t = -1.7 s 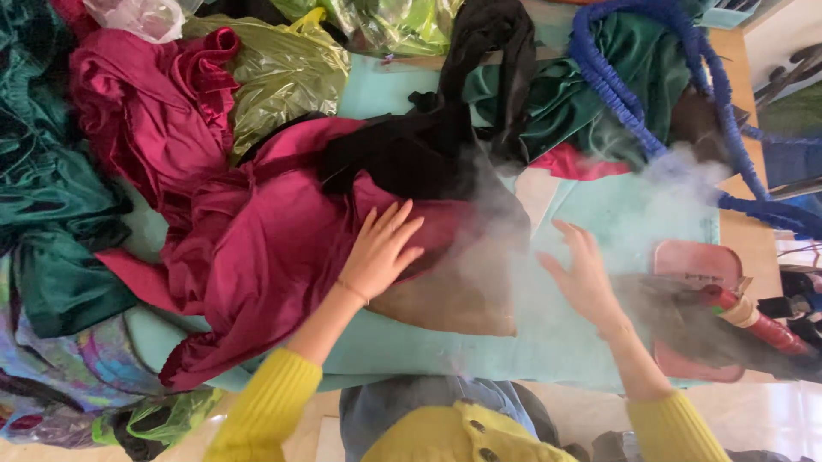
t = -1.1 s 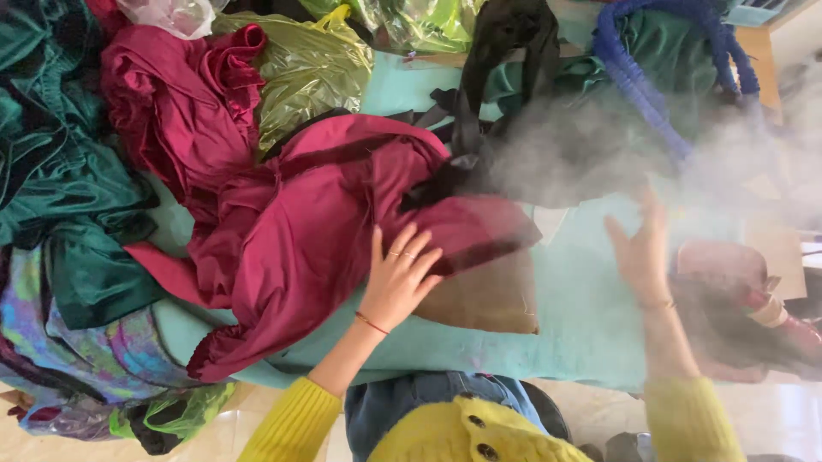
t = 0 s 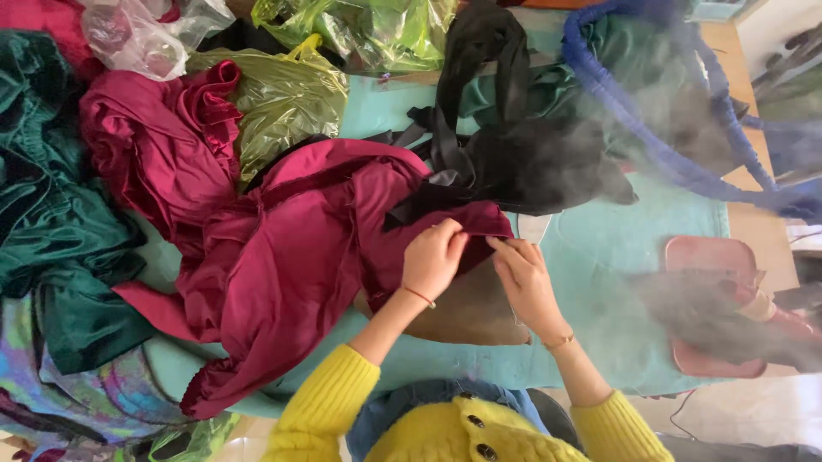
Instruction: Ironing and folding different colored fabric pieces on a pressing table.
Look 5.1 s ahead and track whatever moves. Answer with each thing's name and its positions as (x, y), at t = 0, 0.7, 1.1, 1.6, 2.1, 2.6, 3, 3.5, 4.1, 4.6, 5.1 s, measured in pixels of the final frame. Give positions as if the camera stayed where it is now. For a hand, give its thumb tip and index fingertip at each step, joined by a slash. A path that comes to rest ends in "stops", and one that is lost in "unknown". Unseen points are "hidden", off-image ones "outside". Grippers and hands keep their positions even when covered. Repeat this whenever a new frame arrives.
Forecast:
magenta velvet garment: (308, 250) (299, 249) (293, 242) (321, 263) (345, 186) (332, 245) (330, 242) (329, 239) (326, 244) (291, 244) (324, 249)
left hand: (466, 235)/(460, 232) (408, 203)/(390, 190) (393, 194)/(381, 189) (296, 212)/(296, 201) (318, 186)/(314, 169) (406, 329)/(411, 293) (396, 297)/(396, 293) (385, 288)/(392, 280) (380, 324)/(369, 286) (351, 248)/(376, 224) (397, 317)/(410, 289)
right hand: (498, 262)/(487, 240) (412, 301)/(405, 278) (410, 251)/(402, 233) (501, 271)/(494, 260) (560, 197)/(561, 182) (534, 275)/(524, 268) (515, 265)/(512, 258) (523, 254)/(515, 247) (539, 263)/(528, 237) (559, 210)/(525, 177) (529, 269)/(515, 238)

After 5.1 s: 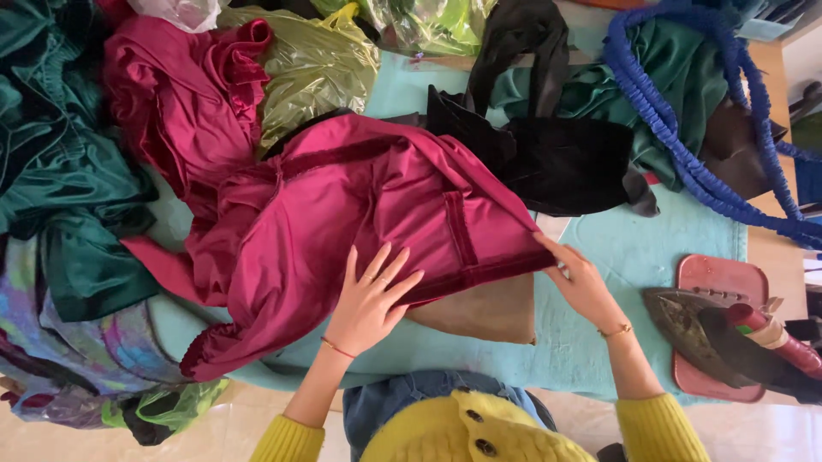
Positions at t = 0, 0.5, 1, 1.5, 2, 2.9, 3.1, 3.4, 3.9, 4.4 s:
black pressing cloth: (559, 163) (559, 163) (559, 163) (559, 163) (567, 152) outside (708, 453) (492, 332) (515, 316) (407, 331)
left hand: (407, 301)/(425, 275) (454, 285)/(461, 269) (452, 280)/(457, 265) (438, 329)/(438, 282) (489, 319)/(490, 278) (464, 271)/(499, 254) (442, 395)/(441, 376) (383, 277)/(380, 267) (475, 317)/(469, 273) (428, 321)/(413, 283)
right hand: (545, 268)/(535, 235) (472, 290)/(464, 253) (492, 272)/(474, 263) (539, 287)/(528, 247) (565, 199)/(561, 192) unknown

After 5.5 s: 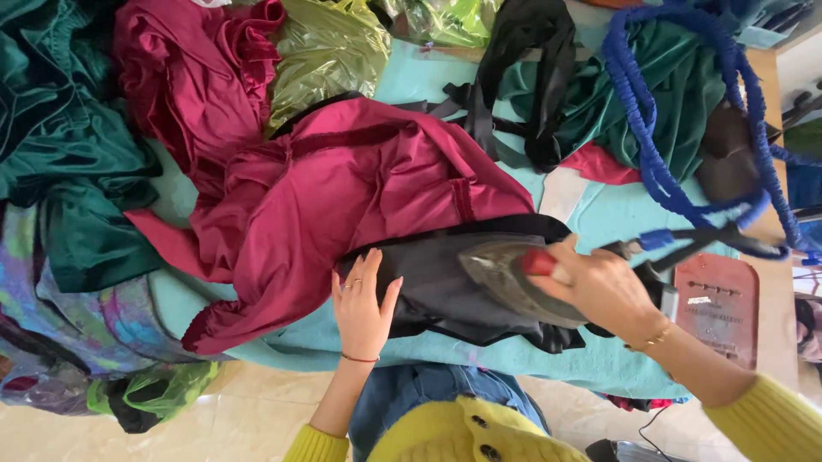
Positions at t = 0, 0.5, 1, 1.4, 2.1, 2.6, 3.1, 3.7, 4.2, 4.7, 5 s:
black pressing cloth: (437, 282) (437, 282) (437, 282) (437, 282) (437, 282) (437, 282) (437, 282) (553, 268) (555, 318) (624, 187) (608, 200)
steam iron with red handle: (539, 276) (544, 281) (466, 286) (564, 277) (483, 280) (531, 271) (642, 290) (744, 319) (725, 316) stops
left hand: (400, 280)/(379, 252) (391, 277)/(376, 253) (367, 271)/(374, 251) (371, 272)/(375, 254) (368, 270)/(375, 251) (372, 270)/(376, 251) (392, 257)/(381, 234) (406, 249)/(400, 248) (559, 388)/(557, 381) (416, 293)/(422, 268) (416, 275)/(416, 266)
right hand: (536, 280)/(555, 255) (543, 287)/(556, 261) (447, 300)/(464, 270) (564, 277)/(582, 260) (455, 298)/(481, 270) (516, 281)/(537, 255) (648, 283)/(656, 274) (773, 301)/(767, 306) (597, 315)/(563, 310) (565, 230)/(561, 194) (504, 273)/(502, 232)

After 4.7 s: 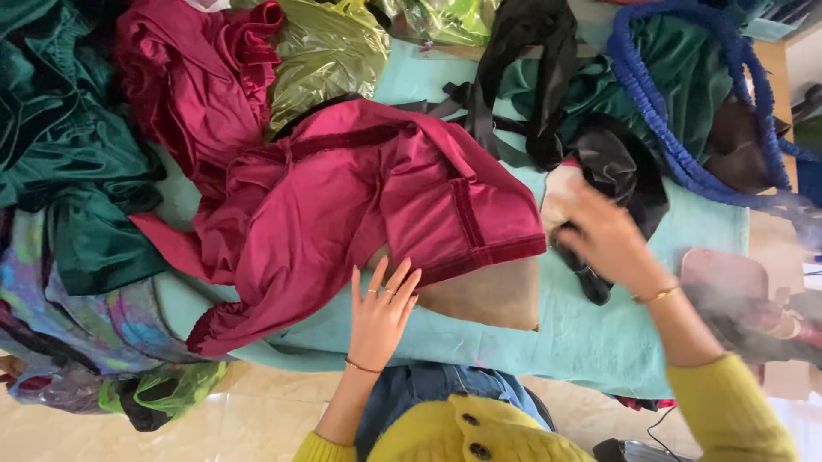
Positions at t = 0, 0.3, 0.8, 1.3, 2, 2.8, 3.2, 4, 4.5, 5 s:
magenta velvet garment: (334, 208) (336, 210) (321, 207) (325, 213) (322, 210) (373, 244) (406, 229) (500, 254) (312, 156) (271, 195)
black pressing cloth: (623, 186) (607, 199) stops
left hand: (414, 294)/(419, 270) (413, 277)/(413, 268) (359, 210)/(369, 208) (453, 260)/(456, 245) (303, 279)/(276, 270) (298, 240)/(271, 222) (477, 300)/(473, 303) (417, 322)/(407, 262) (49, 177)/(50, 173) (379, 238)/(366, 218)
right hand: (563, 230)/(558, 194) (502, 274)/(499, 233) (512, 252)/(503, 241) (456, 278)/(447, 241) (455, 237)/(454, 215) (430, 311)/(407, 267) (489, 205)/(460, 193) (695, 203)/(686, 162) (577, 214)/(591, 211) (508, 233)/(501, 227)

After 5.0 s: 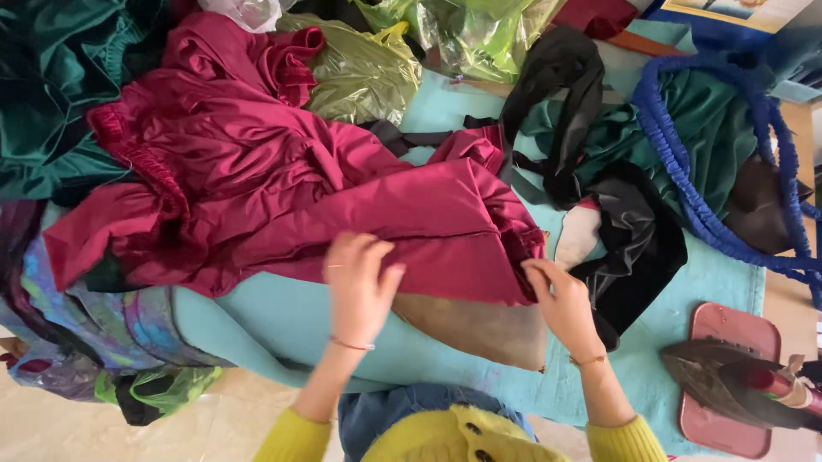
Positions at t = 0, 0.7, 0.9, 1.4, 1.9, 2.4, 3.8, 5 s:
magenta velvet garment: (295, 212) (307, 210) (301, 212) (319, 222) (309, 231) (278, 252) (337, 279) (313, 203)
left hand: (398, 266)/(387, 247) (445, 287)/(440, 293) (409, 290)/(402, 282) (500, 327)/(468, 306) (420, 369)/(426, 353) (390, 375)/(430, 354) (386, 201)/(367, 202) (441, 337)/(443, 299)
right hand: (526, 274)/(519, 267) (506, 258)/(523, 245) (548, 248)/(549, 245) (617, 276)/(621, 263) (588, 298)/(561, 282) (668, 453)/(695, 435) (641, 238)/(625, 233) (534, 309)/(537, 270)

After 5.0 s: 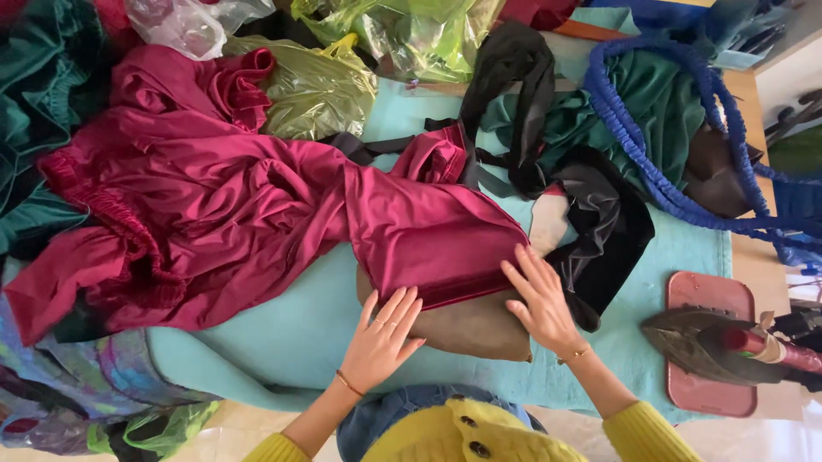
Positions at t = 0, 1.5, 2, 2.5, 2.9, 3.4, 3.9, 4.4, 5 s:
magenta velvet garment: (270, 225) (221, 222) stops
black pressing cloth: (604, 231) (587, 247) (536, 247) (435, 236) (418, 231) (447, 284) (448, 282) (439, 282) (457, 284)
left hand: (424, 339)/(421, 302) (592, 305)/(579, 241) (550, 168)/(565, 141) (386, 281)/(402, 278) (377, 282)/(382, 275) (394, 375)/(393, 363) (458, 343)/(450, 290) (498, 323)/(498, 271) (452, 331)/(442, 285)
right hand: (511, 300)/(510, 261) (652, 245)/(656, 261) (613, 269)/(614, 212) (597, 255)/(601, 249) (479, 265)/(476, 238) (570, 315)/(554, 306) (489, 300)/(481, 261) (525, 220)/(528, 224) (567, 315)/(579, 275)

